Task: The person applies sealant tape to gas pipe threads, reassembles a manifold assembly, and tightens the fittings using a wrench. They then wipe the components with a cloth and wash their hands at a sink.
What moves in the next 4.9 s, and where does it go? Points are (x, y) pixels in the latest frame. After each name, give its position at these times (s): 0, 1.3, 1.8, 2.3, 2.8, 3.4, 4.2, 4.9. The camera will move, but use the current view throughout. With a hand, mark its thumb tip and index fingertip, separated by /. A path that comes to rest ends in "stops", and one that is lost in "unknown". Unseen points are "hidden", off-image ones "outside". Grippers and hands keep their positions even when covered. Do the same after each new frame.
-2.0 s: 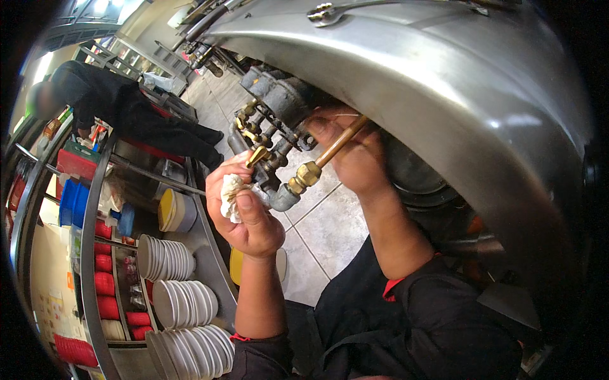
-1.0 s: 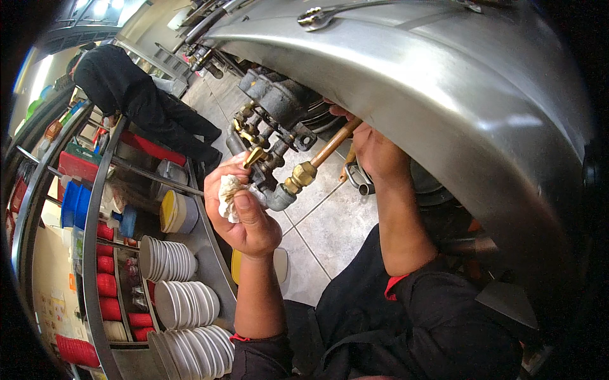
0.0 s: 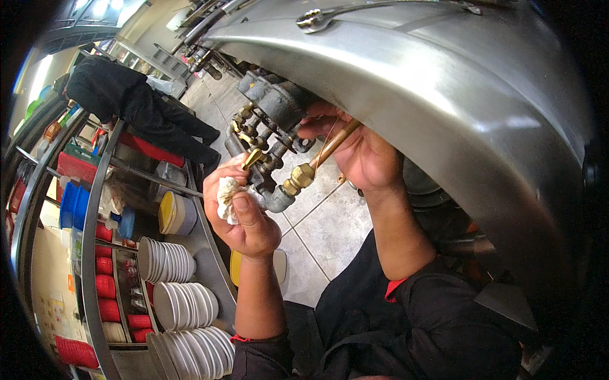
crumpled white paper towel: (228, 199) (204, 267) (135, 275) hidden (55, 137) outside outside (249, 16)
thin cleaning wire: (329, 131) (222, 246) hidden hidden hidden hidden hidden hidden
small dark bolt: hidden hidden hidden hidden hidden hidden (407, 42) outside
left hand: (242, 198)/(240, 177) (236, 264)/(239, 265) (200, 279)/(208, 280) (93, 305)/(105, 312) (108, 177)/(121, 184) (245, 10)/(251, 10) (257, 29)/(269, 21) (256, 26)/(263, 24)
right hand: (370, 109)/(324, 99) (228, 243)/(226, 240) (267, 171)/(292, 168) (305, 176)/(323, 181) (212, 148)/(234, 154) (269, 54)/(282, 55) (395, 43)/(412, 46) outside

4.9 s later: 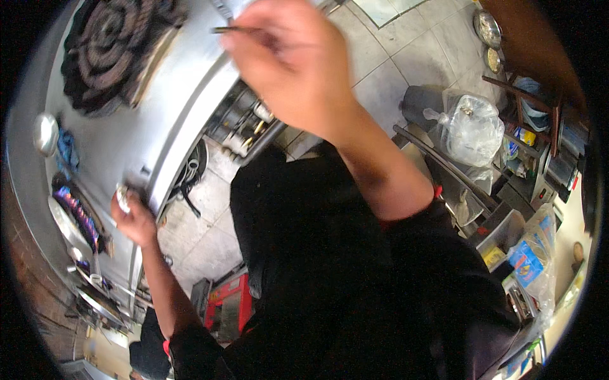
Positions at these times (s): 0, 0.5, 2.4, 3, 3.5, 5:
crumpled white paper towel: (123, 198) (99, 208) hidden (213, 90) hidden hidden
small dark bolt: (225, 29) (387, 41) hidden (245, 83) (228, 91) (229, 100)
left hand: (129, 194)/(124, 189) (99, 217)/(94, 207) (98, 233)/(86, 228) (258, 126)/(255, 124) (258, 128)/(259, 126) (247, 135)/(247, 137)
right hand: (239, 44)/(249, 38) (390, 47)/(394, 46) (301, 95)/(293, 93) (253, 85)/(241, 80) (236, 89)/(228, 87) (235, 103)/(226, 102)

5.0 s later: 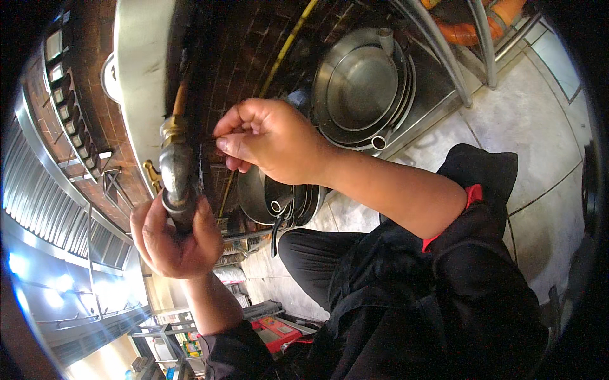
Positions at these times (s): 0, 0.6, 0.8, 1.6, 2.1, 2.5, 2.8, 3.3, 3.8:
small dark bolt: (213, 140) (212, 129) (212, 133) (211, 127) (211, 124) (209, 130) stops
left hand: (196, 195)/(160, 192) (198, 183)/(167, 180) (199, 179)/(168, 179) stops
right hand: (220, 146)/(216, 142) (219, 130)/(217, 126) (220, 131)/(218, 129) (223, 126)/(217, 119) (219, 127)/(215, 124) (218, 129)/(215, 130) (217, 133)/(212, 129) stops

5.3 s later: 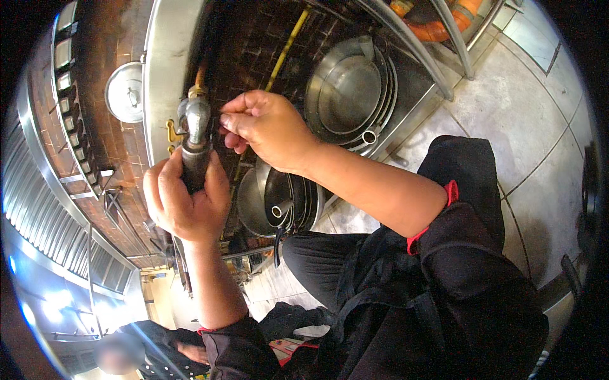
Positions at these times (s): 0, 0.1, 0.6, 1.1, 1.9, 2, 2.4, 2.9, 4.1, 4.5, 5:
right hand: (221, 122)/(220, 119) (223, 120)/(221, 116) (220, 120)/(220, 119) (221, 122)/(219, 119) (222, 126)/(219, 122) (222, 125)/(219, 120) (220, 126)/(218, 119) (222, 117)/(218, 121) (222, 111)/(221, 132) (220, 110)/(225, 134) (223, 121)/(225, 127)

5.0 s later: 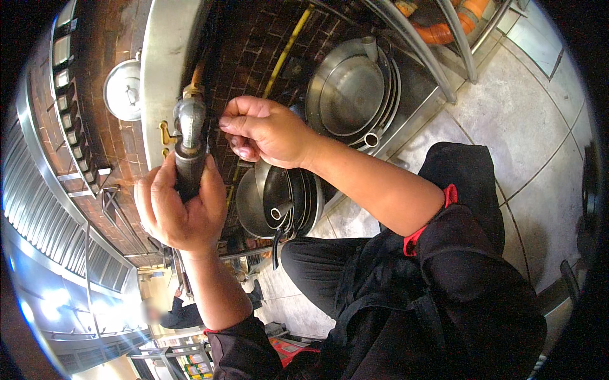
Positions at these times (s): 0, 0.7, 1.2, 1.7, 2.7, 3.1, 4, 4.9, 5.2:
right hand: (222, 123)/(224, 129) (221, 107)/(224, 132) (222, 108)/(224, 132) (226, 103)/(224, 127) (225, 103)/(224, 129) (219, 112)/(222, 129) (226, 104)/(223, 132) (224, 112)/(225, 132) (224, 117)/(223, 128)

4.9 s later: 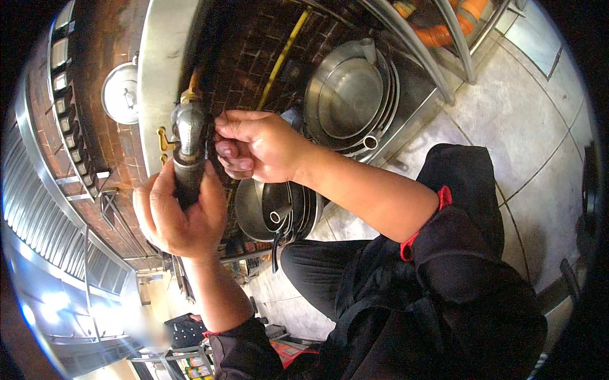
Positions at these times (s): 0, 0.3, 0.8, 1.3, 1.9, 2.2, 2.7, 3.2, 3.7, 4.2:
small dark bolt: hidden hidden hidden hidden hidden hidden (133, 187) (249, 122) (224, 125) (226, 126)
left hand: (203, 161)/(172, 162) (201, 161)/(173, 161) (200, 161)/(176, 159) (218, 172)/(189, 159) (123, 138)/(122, 135) (160, 155)/(159, 152) (141, 192)/(140, 185) (253, 135)/(259, 119) (227, 134)/(230, 118) (228, 131)/(226, 118)
right hand: (222, 116)/(223, 136) (222, 121)/(221, 132) (224, 112)/(224, 132) (240, 113)/(236, 132) (326, 53)/(310, 74) (384, 24)/(357, 50) (200, 177)/(225, 153) (190, 213)/(159, 201) (195, 196)/(159, 191) (213, 188)/(185, 189)

